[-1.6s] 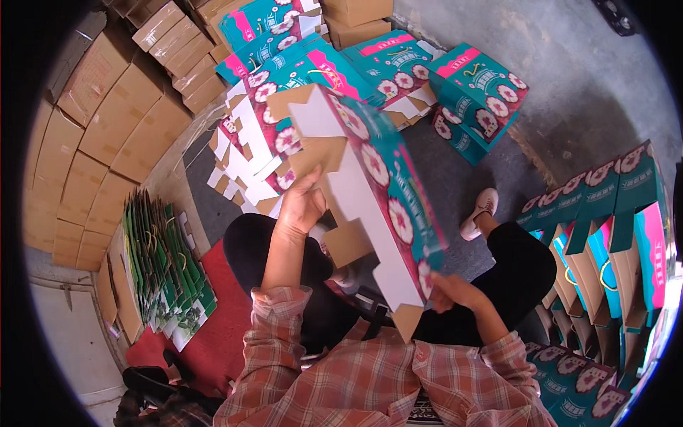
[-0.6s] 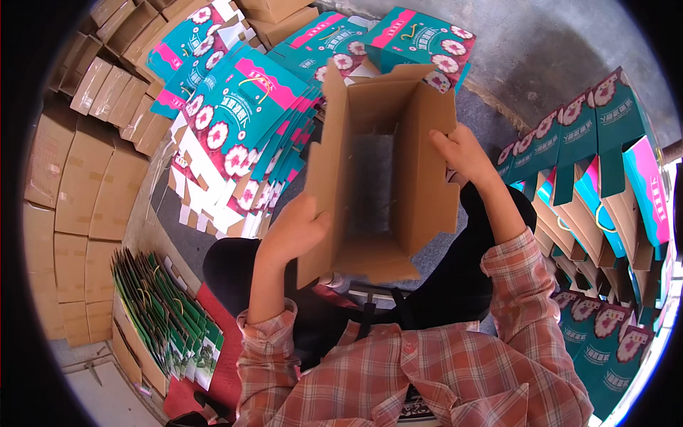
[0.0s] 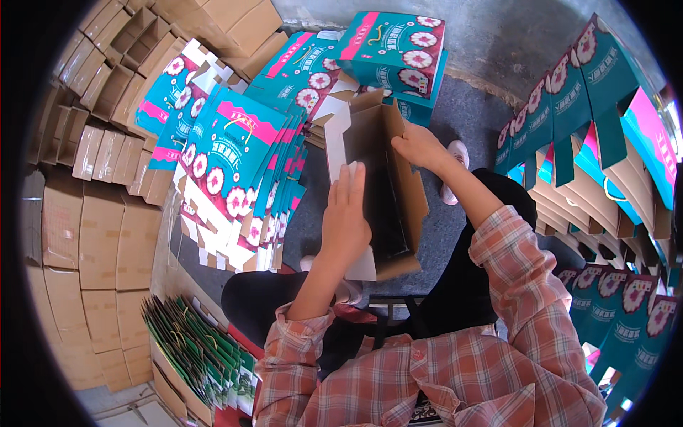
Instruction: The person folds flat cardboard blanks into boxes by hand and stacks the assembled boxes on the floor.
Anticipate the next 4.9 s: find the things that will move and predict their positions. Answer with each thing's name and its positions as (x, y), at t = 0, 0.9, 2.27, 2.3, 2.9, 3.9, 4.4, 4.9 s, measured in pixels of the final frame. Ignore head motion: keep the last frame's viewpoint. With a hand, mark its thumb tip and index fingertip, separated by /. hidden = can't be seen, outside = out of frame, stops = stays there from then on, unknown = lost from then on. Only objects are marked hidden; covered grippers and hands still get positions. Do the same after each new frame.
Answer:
teal and pink printed gift box: (376, 187) (388, 189) (383, 190) (384, 188) (378, 195) (366, 210) (365, 208) (371, 209)
left hand: (354, 214)/(357, 164) (373, 220)/(386, 173) (385, 231)/(374, 204) (388, 238)/(375, 211) (421, 260)/(405, 230) (374, 259)/(331, 244) (392, 267)/(365, 239) (392, 265)/(371, 238)
right hand: (398, 137)/(397, 123) (389, 111)/(390, 107) (412, 232)/(409, 224) (414, 230)/(411, 222) (406, 204)/(404, 194) (409, 168)/(408, 150) (404, 179)/(393, 157) (396, 201)/(390, 185)

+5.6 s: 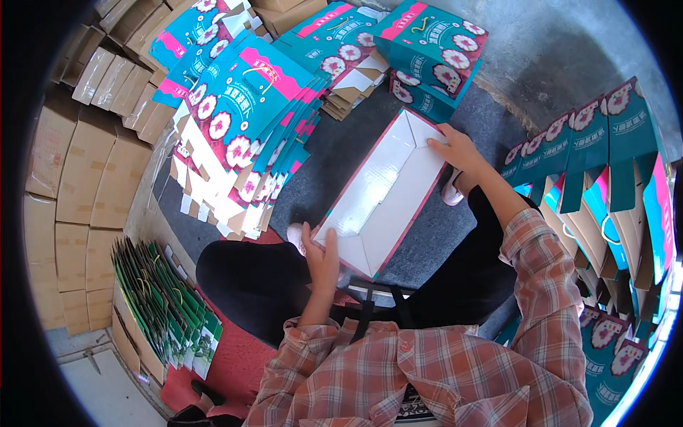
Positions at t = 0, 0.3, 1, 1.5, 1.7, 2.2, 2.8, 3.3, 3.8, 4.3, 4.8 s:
teal and pink printed gift box: (382, 192) (389, 179) (388, 162) (391, 173) (385, 173) (383, 167) (383, 171) (379, 177) (375, 169) (375, 175) (388, 170)
flat teal box blank: (194, 32) (194, 32) (194, 32) (194, 32) (194, 32) (202, 38) (190, 49) stops
left hand: (330, 229)/(307, 220) (335, 213)/(312, 206) (251, 213)/(227, 181) (183, 138)/(178, 135) (191, 105)/(188, 108) (185, 64)/(174, 59) (209, 75)/(199, 73) (241, 144)/(233, 125) (336, 225)/(299, 204) (334, 216)/(313, 200) (336, 206)/(314, 187)
right hand: (430, 139)/(436, 126) (439, 130)/(445, 116) (439, 124)/(453, 103) (435, 127)/(443, 100) (436, 130)/(441, 101) (437, 137)/(447, 112) (441, 136)/(443, 105) (428, 133)/(436, 103) (424, 125)/(437, 101) (431, 131)/(441, 115) (449, 119)/(455, 124)

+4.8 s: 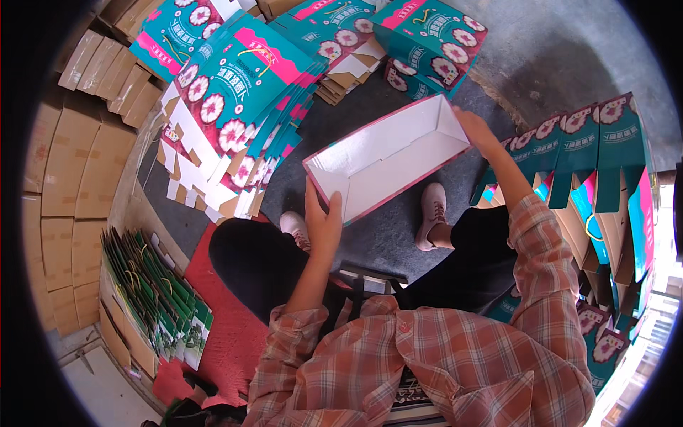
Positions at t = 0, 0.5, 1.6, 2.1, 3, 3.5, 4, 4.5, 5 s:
teal and pink printed gift box: (386, 158) (382, 160) (387, 176) (381, 177) (388, 177) stops
left hand: (336, 192)/(313, 173) (335, 205)/(334, 202) (324, 200)/(319, 188) (359, 197)/(333, 195) (345, 199)/(331, 193) (318, 201)/(315, 195) (345, 198)/(313, 186) (350, 209)/(311, 182) (339, 200)/(324, 186)
right hand: (447, 112)/(451, 116) (456, 143)/(444, 157) (453, 131)/(442, 142) (431, 165)/(431, 158) (440, 116)/(440, 134) (434, 167)/(428, 135) (433, 164)/(420, 132) (427, 150)/(436, 159) (433, 180)/(437, 160)

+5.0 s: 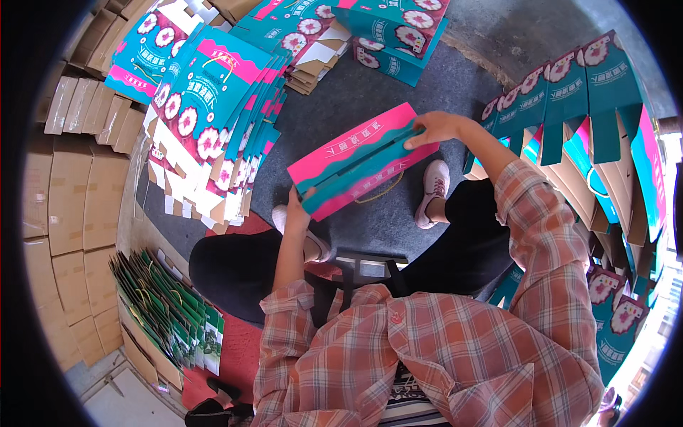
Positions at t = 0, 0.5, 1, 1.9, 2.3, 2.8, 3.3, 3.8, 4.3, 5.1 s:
teal and pink printed gift box: (363, 160) (367, 160) (381, 160) (384, 149) (379, 150) (383, 148) (387, 147) (385, 147) (376, 155) (461, 114)
stack of assembled teal boxes: (576, 123) (576, 123) (576, 123) (582, 197) (580, 190) (584, 185) (592, 193) (595, 176) (598, 162) (598, 162)
left hand: (318, 187)/(303, 175) (362, 197)/(346, 160) (370, 189)/(349, 155) (366, 192)/(341, 155) (363, 195)/(335, 158) (363, 194)/(338, 157) (363, 193)/(340, 158) (364, 196)/(337, 159) (330, 183)/(307, 163) (410, 138)/(399, 117)
right hand: (410, 152)/(415, 131) (402, 131)/(409, 121) (454, 105)/(460, 104) (483, 146)/(487, 136) (482, 148)/(485, 140) (502, 159)/(504, 153) (526, 174)/(526, 170) (536, 182)/(536, 176) (461, 139)/(456, 138) (501, 166)/(507, 153)

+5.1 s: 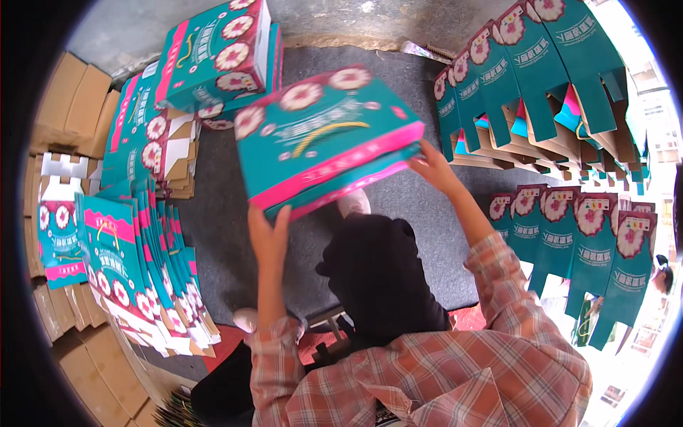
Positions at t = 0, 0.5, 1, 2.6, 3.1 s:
teal and pink printed gift box: (326, 139) (404, 121) (398, 119) stops
stack of assembled teal boxes: (576, 246) (576, 246) (576, 246) (570, 266) (568, 240)
left hand: (287, 205)/(264, 190) (368, 163)/(352, 145) (357, 146)/(344, 152) (361, 188)/(341, 186) (360, 196)/(342, 185)
right hand: (408, 158)/(408, 137) (446, 169)/(449, 158) (444, 202)/(446, 198) (498, 254)/(497, 261) (512, 222)/(509, 229)

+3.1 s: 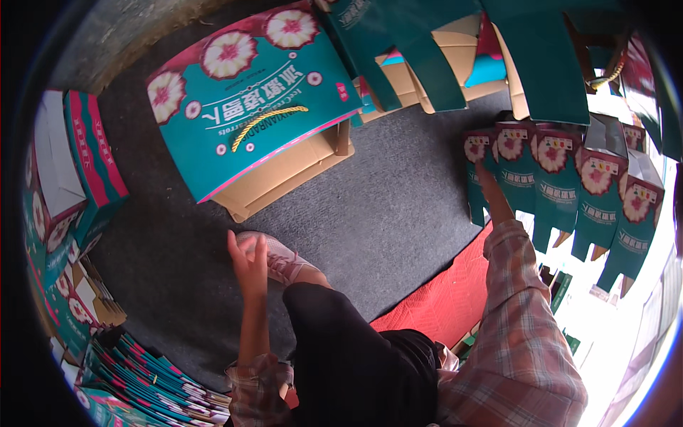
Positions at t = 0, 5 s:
stack of assembled teal boxes: (560, 181) (573, 301)
left hand: (262, 239)/(237, 228) outside
right hand: (478, 156)/(475, 160) (494, 328)/(490, 329)

